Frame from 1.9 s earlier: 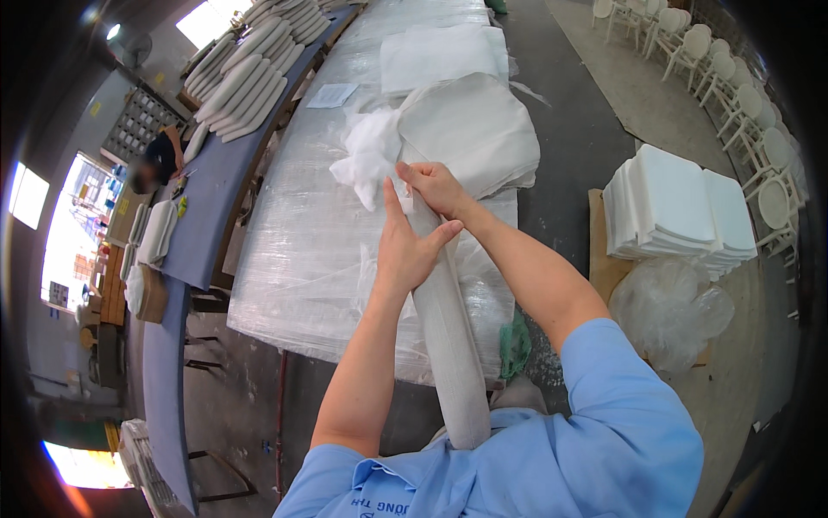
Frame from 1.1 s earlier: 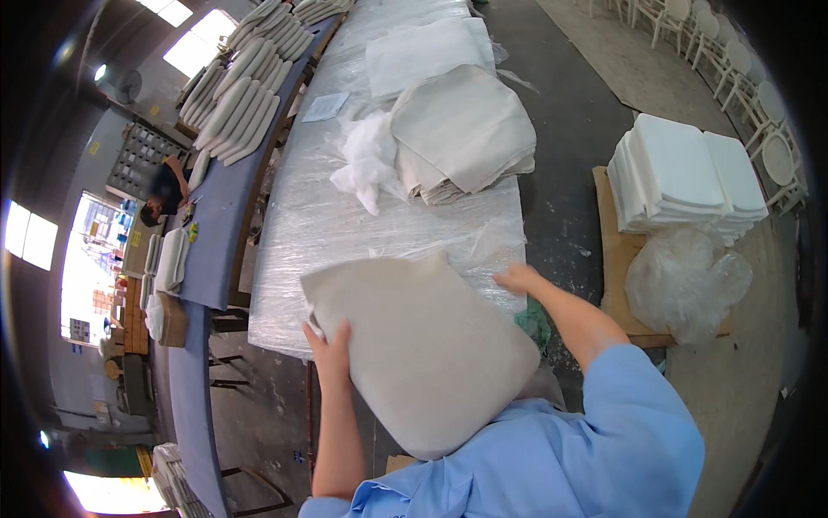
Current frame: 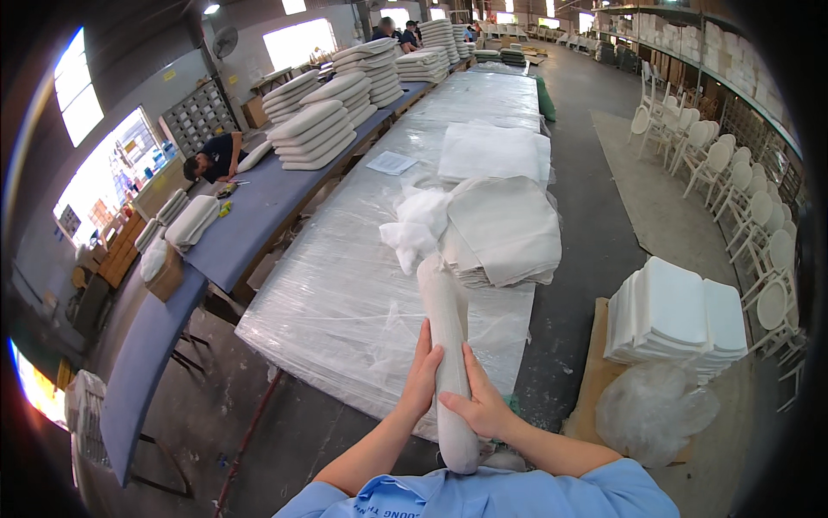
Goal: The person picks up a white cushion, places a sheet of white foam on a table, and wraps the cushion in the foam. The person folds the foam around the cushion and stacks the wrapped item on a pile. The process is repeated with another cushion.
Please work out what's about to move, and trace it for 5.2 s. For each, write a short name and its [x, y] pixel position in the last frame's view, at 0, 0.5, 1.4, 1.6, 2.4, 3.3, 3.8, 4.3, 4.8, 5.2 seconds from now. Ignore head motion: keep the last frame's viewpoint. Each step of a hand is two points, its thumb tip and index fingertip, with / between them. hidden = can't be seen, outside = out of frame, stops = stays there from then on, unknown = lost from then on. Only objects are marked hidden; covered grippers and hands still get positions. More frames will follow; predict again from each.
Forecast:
fabric-covered seat cushion: [450, 360] [449, 362] [471, 346] [459, 356] [434, 368] outside hidden hidden outside outside
left hand: [438, 346]/[428, 322] [444, 279]/[426, 265] [443, 403]/[441, 409] [443, 416]/[447, 426] [442, 446]/[450, 438] outside outside outside outside unknown
right hand: [443, 396]/[465, 348] [445, 397]/[465, 347] [480, 288]/[490, 241] [462, 292]/[465, 246] [467, 304]/[440, 261] unknown

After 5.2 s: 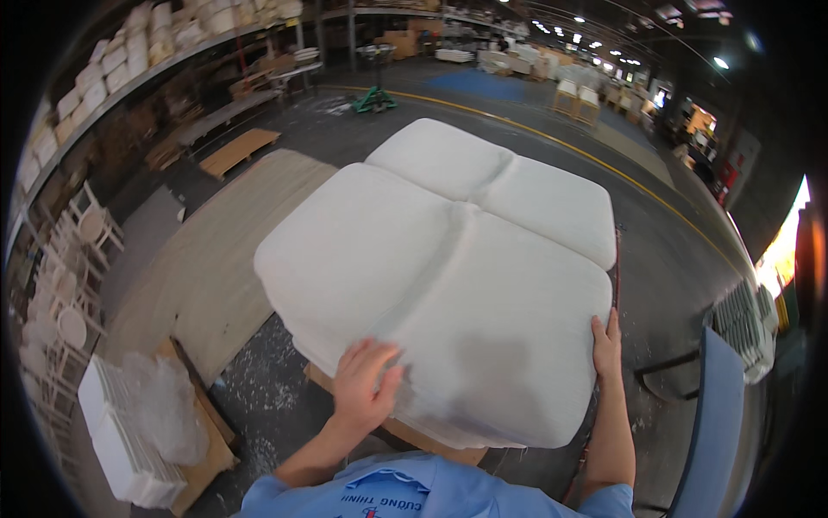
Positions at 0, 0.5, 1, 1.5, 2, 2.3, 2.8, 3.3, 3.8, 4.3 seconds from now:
white foam seat pad: [101, 395] [101, 395] [101, 395] [101, 395] [101, 395] [101, 395] [101, 395] [101, 395] [110, 470] [108, 470]
left hand: [396, 368]/[395, 350] [412, 346]/[415, 321] [369, 391]/[370, 368] [237, 418]/[242, 411] [193, 449]/[193, 445] [171, 466]/[173, 467] outside outside outside outside
right hand: [594, 317]/[612, 306] [494, 296]/[501, 265] [499, 293]/[504, 258] [289, 282]/[290, 276] [202, 389]/[200, 388] [144, 393]/[143, 393] [161, 494]/[167, 498] [141, 505]/[146, 508] [119, 490]/[125, 503] [115, 486]/[120, 496]

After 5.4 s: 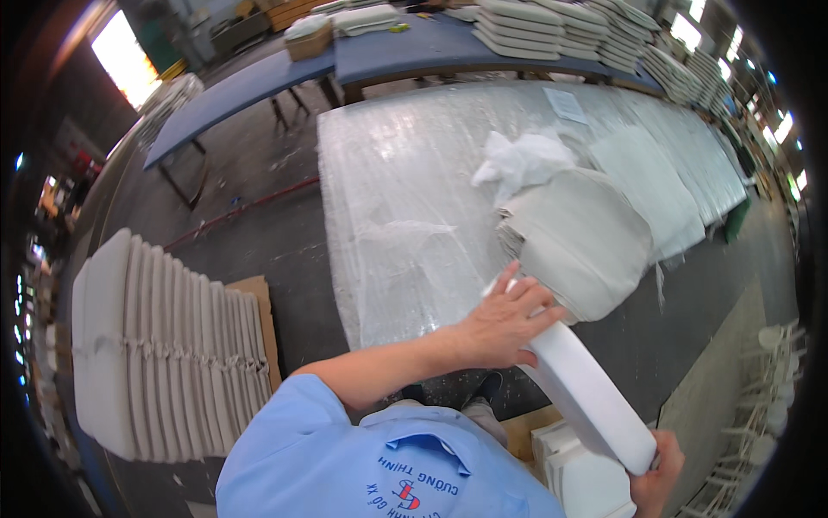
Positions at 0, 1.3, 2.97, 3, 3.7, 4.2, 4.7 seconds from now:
white foam seat pad: [580, 382] [406, 290] [398, 288] stops
torn piece of white batting: hidden hidden [488, 173] [488, 176] [454, 241] [425, 278] [388, 309]
left hand: [527, 366]/[560, 312] [354, 332]/[349, 325] [440, 314]/[431, 315] [444, 305]/[435, 306] [431, 226]/[432, 218] [413, 260]/[413, 252] [386, 285]/[393, 283]
right hand: [632, 454]/[646, 441] [486, 334]/[507, 322] [476, 193]/[480, 191] [474, 195]/[477, 192] [483, 264]/[476, 268] [431, 255]/[422, 257] [389, 276]/[384, 277]

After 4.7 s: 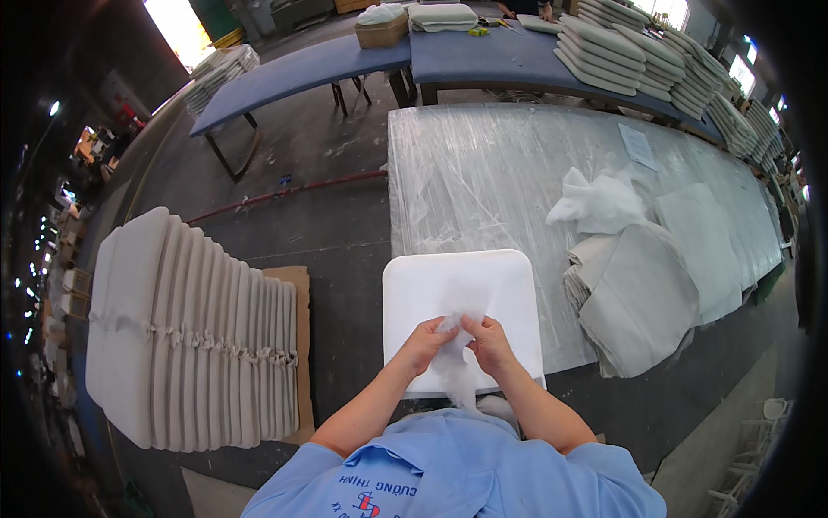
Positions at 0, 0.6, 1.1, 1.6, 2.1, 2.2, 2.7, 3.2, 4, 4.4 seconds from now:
torn piece of white batting: [455, 350] [442, 364] [391, 392] [428, 333] [375, 353] [381, 354] hidden hidden [383, 336] [367, 318]
small tuft of white batting: hidden [459, 300] [488, 298] [451, 308] [398, 268] [392, 274] stops
left hand: [459, 327]/[463, 323] [453, 329]/[454, 338] [417, 359]/[411, 339] [430, 310]/[432, 315] [382, 325]/[382, 328] [384, 325]/[381, 326] [404, 298]/[393, 279] [403, 299]/[392, 277] [376, 289]/[379, 293] [348, 280]/[355, 283]
right hand: [464, 317]/[457, 315] [452, 313]/[449, 315] [477, 293]/[475, 296] [444, 310]/[445, 310] [412, 266]/[416, 268] [408, 271]/[414, 273] [398, 265]/[396, 255] [377, 255]/[380, 266] [381, 295]/[378, 267] [381, 295]/[375, 271]

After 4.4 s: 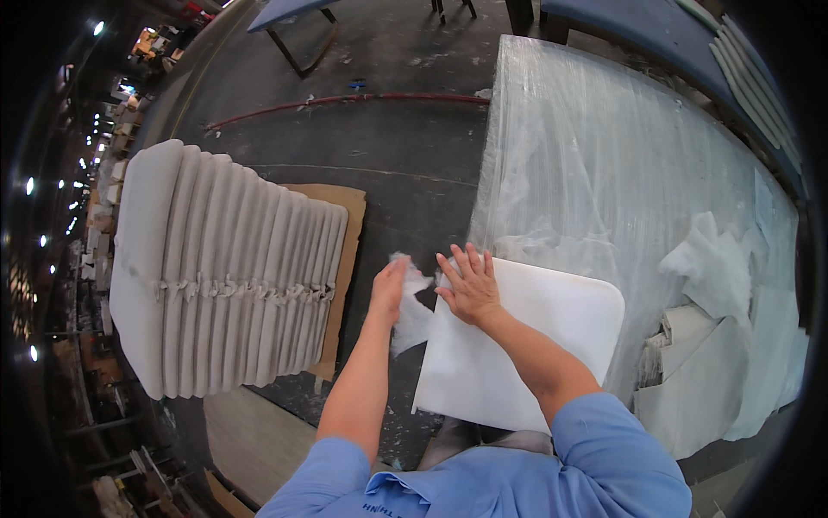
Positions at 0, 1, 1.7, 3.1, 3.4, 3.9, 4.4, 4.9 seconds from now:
torn piece of white batting: [411, 311] [447, 398] [417, 468] [530, 378] [519, 400] [485, 432] [508, 427] [578, 363]
left hand: [399, 259]/[408, 258] [461, 361]/[468, 354] [445, 411]/[452, 400] [486, 354]/[471, 293] [496, 377]/[475, 315] [480, 377]/[480, 376] [492, 390]/[495, 379] [553, 339]/[554, 325]
right hand: [436, 290]/[436, 256] [470, 349]/[466, 342] [500, 351]/[501, 358] [666, 310]/[696, 309] [520, 361]/[514, 361] [494, 399]/[498, 387] [524, 375]/[522, 376] [572, 350]/[572, 352]

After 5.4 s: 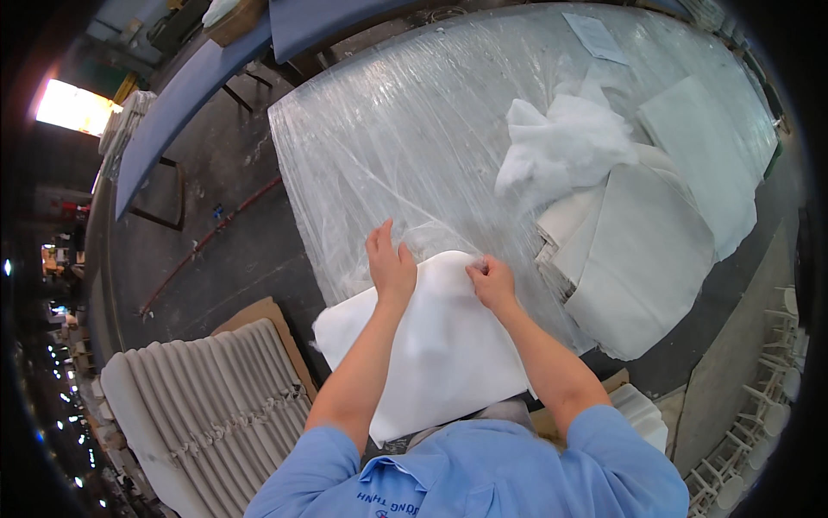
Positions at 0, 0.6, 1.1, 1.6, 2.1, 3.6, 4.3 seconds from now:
torn piece of white batting: [492, 287] [557, 209] [557, 209] [557, 209] [557, 209] hidden hidden
left hand: [399, 243]/[386, 221] [454, 281]/[450, 260] [469, 283]/[457, 250] [458, 279]/[451, 251] [446, 237]/[442, 241] [490, 358]/[471, 316] [643, 364]/[641, 351]
right hand: [469, 267]/[473, 271] [461, 269]/[464, 271] [462, 269]/[465, 250] [461, 268]/[465, 250] [451, 280]/[466, 250] [547, 459]/[545, 457] [632, 433]/[630, 430]

